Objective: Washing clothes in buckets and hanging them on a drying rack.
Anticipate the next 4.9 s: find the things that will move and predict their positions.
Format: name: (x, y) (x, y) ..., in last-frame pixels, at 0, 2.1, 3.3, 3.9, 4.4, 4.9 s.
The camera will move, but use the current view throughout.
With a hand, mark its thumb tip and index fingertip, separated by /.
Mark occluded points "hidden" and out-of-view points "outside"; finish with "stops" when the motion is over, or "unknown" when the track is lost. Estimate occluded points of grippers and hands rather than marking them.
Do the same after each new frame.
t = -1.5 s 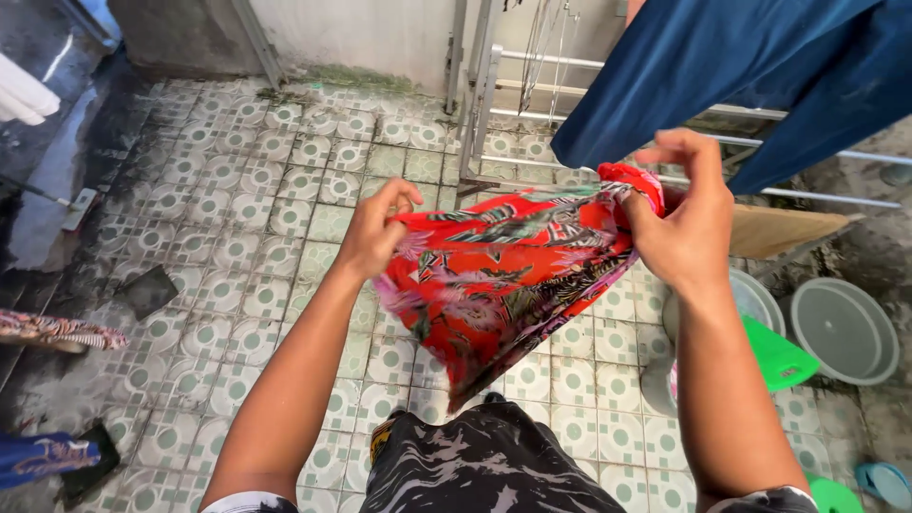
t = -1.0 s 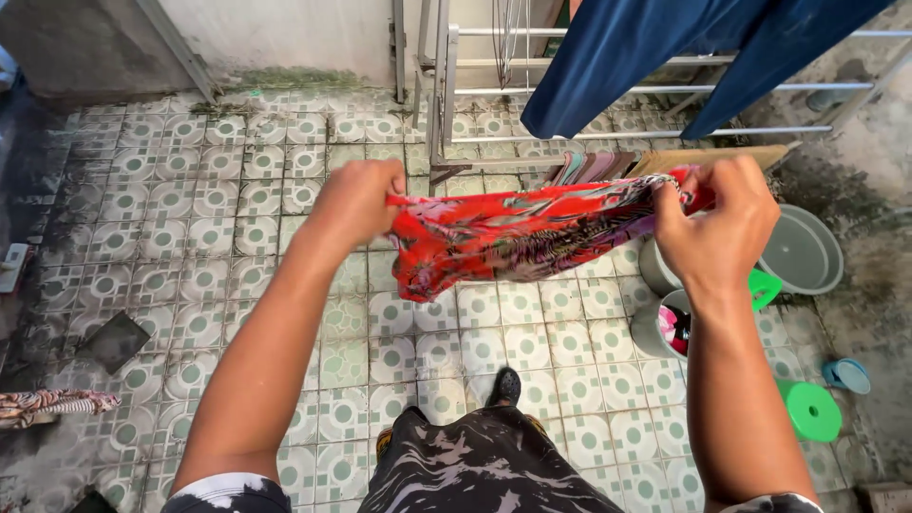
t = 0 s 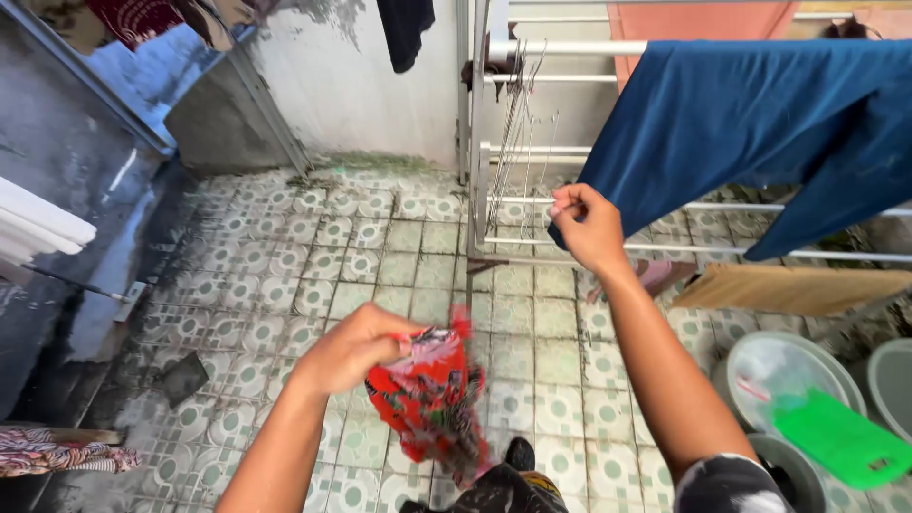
red floral dress: (432, 396) (420, 332) (406, 330) (351, 386) (395, 359) (385, 374)
wire hanger with pink tip: hidden (713, 207) (399, 290) (396, 317) (399, 337) (341, 323)
left hand: (395, 355)/(436, 345) (403, 297)/(421, 239) (361, 303)/(363, 262) (332, 339)/(351, 315) (331, 367)/(361, 345) (283, 333)/(265, 350)
right hand: (550, 216)/(551, 205) (786, 203)/(770, 198) (468, 321)/(467, 290) (458, 289)/(445, 261) (436, 307)/(456, 294) (470, 311)/(457, 296)

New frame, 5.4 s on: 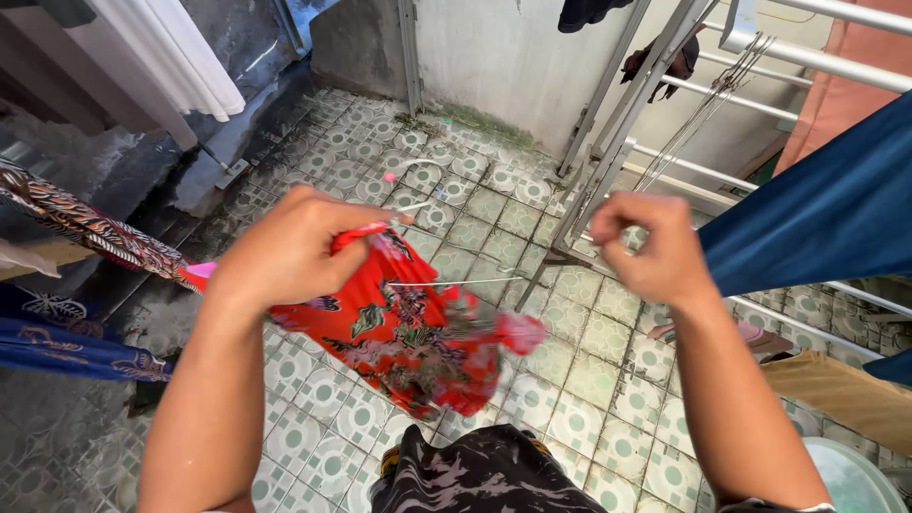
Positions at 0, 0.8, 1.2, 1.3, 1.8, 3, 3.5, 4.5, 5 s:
red floral dress: (399, 328) (414, 299) (399, 307) (408, 302) (429, 284) (482, 269) (477, 271) (428, 261) (474, 273)
wire hanger with pink tip: (420, 245) (432, 254) (350, 231) (354, 236) (409, 212) (450, 159) (443, 148) (410, 135) (486, 186)
left hand: (357, 240)/(392, 219) (387, 246)/(423, 216) (310, 228)/(323, 200) (308, 231)/(316, 212) (368, 206)/(386, 179) (389, 222)/(375, 228) (339, 185)/(292, 204) (308, 185)/(272, 209) (391, 209)/(361, 223)
right hand: (599, 239)/(592, 237) (452, 271)/(460, 261) (527, 283)/(524, 259) (551, 267)/(542, 246) (538, 252)/(540, 217) (544, 188)/(582, 179) (721, 175)/(712, 201) (597, 237)/(608, 216) (582, 209)/(586, 201)

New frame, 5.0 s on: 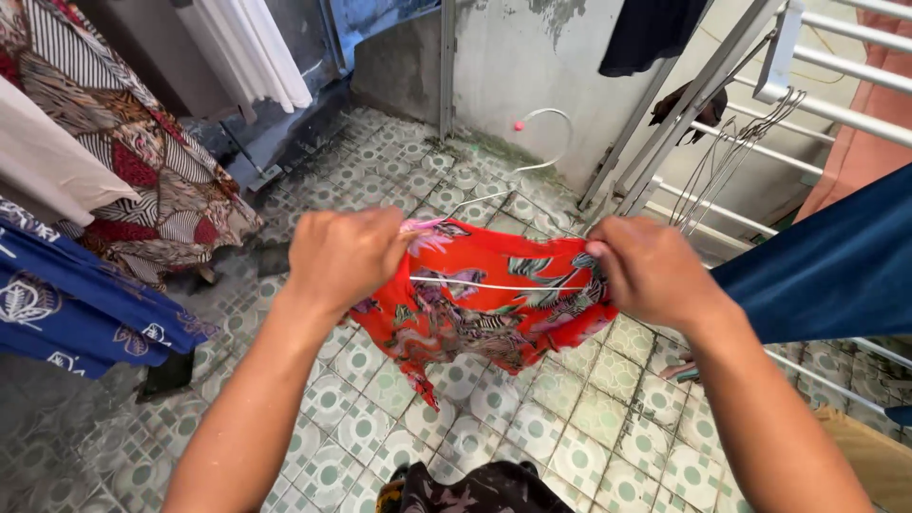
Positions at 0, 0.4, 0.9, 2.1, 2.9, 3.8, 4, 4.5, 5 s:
red floral dress: (484, 296) (489, 286) (496, 287) (468, 250) hidden (582, 54) (476, 246) stops
wire hanger with pink tip: (506, 214) (536, 200) (556, 193) (468, 94) hidden hidden hidden hidden hidden
left hand: (414, 226)/(384, 236) (423, 239)/(387, 227) (386, 238)/(354, 189) (306, 234)/(294, 215) (323, 218)/(321, 207) unknown
right hand: (595, 245)/(599, 238) (592, 212)/(606, 218) (621, 189)/(638, 193) (602, 90)/(609, 99) unknown

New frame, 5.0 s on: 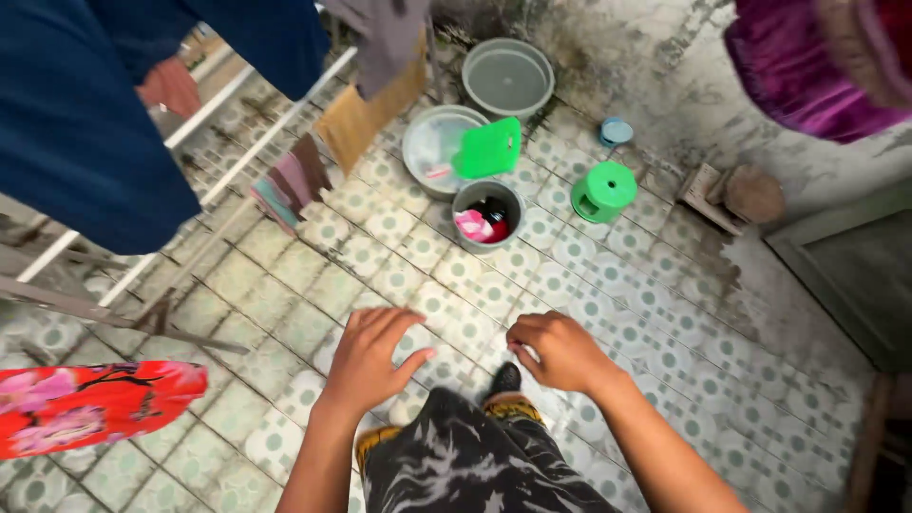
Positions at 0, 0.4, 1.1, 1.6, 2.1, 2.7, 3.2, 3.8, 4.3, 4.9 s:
pink checkered garment: (472, 224) (472, 224) (472, 224) (472, 224) (472, 224) (446, 311) (411, 323) (342, 357) (258, 408) (292, 344)
small grey bucket: (486, 215) (486, 215) (486, 215) (486, 215) (471, 248) (467, 318) stops
left hand: (429, 352)/(416, 325) (488, 291)/(477, 237) (459, 308)/(442, 280) (447, 380)/(447, 376) (457, 396)/(457, 390) (448, 390)/(447, 384) (415, 361)/(412, 353) (361, 393)/(323, 362) (167, 390)/(210, 328) (168, 414)/(202, 368)
right hand: (515, 352)/(513, 348) (546, 288)/(546, 271) (507, 317)/(510, 304) (486, 257)/(486, 234) (473, 297)/(469, 291) (453, 348)/(463, 337) (459, 390)/(449, 371) (373, 304)/(364, 294) (363, 344)/(323, 283) (327, 238)/(302, 239)

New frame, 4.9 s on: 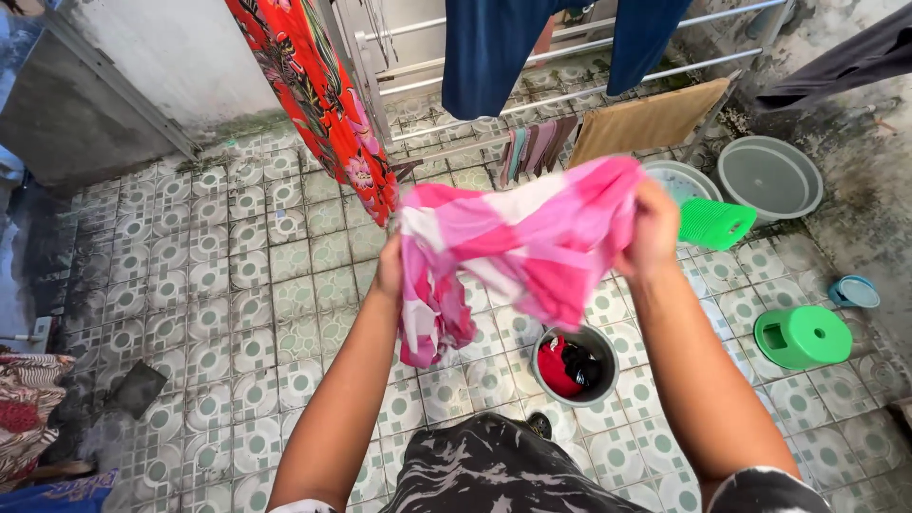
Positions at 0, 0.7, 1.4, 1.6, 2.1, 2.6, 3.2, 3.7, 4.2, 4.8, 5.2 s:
pink checkered garment: (513, 242) (524, 231) (507, 223) (497, 232) (570, 205) (590, 212) (452, 311) (486, 279) (538, 229) (499, 299) (450, 303)
left hand: (404, 224)/(434, 216) (506, 214)/(502, 182) (385, 175)/(381, 160) (365, 171)/(368, 161) (431, 218)/(422, 155) (507, 315)/(509, 319) (485, 252)/(494, 276) (457, 299)/(449, 272) (438, 212)/(432, 203) (480, 265)/(493, 229) (402, 300)/(403, 284)
right hand: (632, 176)/(611, 165) (561, 188)/(543, 163) (650, 165)/(651, 155) (657, 149)/(660, 153) (738, 113)/(709, 101) (714, 96)/(714, 87) (531, 246)/(530, 243) (618, 183)/(615, 188) (684, 171)/(681, 175) (582, 225)/(596, 198) (503, 207)/(503, 210)

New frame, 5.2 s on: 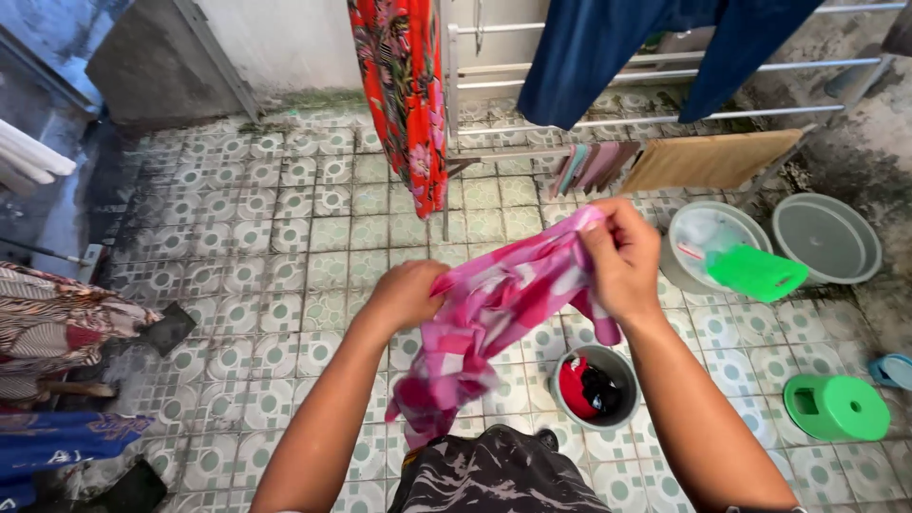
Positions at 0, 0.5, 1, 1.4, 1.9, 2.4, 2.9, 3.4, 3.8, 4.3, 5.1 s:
pink checkered garment: (492, 306) (423, 268) (381, 209) (369, 196) (378, 185) (420, 142) (383, 186) (349, 212) (326, 201) (367, 159) (395, 163)
plain wire hanger: hidden hidden outside outside (609, 29) (574, 70) (395, 141) (287, 169) (275, 150) (352, 80) (347, 83)
left hand: (452, 297)/(455, 281) (366, 227)/(369, 233) (356, 175)/(358, 188) (342, 178)/(348, 181) (339, 160)/(333, 141) (393, 159)/(410, 94) (338, 148)/(333, 138) (251, 191)/(256, 180) (242, 167)/(248, 153) (252, 218)/(213, 184) (209, 200)/(167, 171)
right hand: (578, 223)/(577, 226) (522, 162)/(511, 161) (472, 1)/outside outside/(503, 3) (685, 63)/(674, 43) (654, 37)/(638, 26) (430, 107)/(403, 94) (460, 129)/(420, 112) (427, 136)/(404, 117) (397, 58)/(414, 60) (411, 39)/(422, 34)

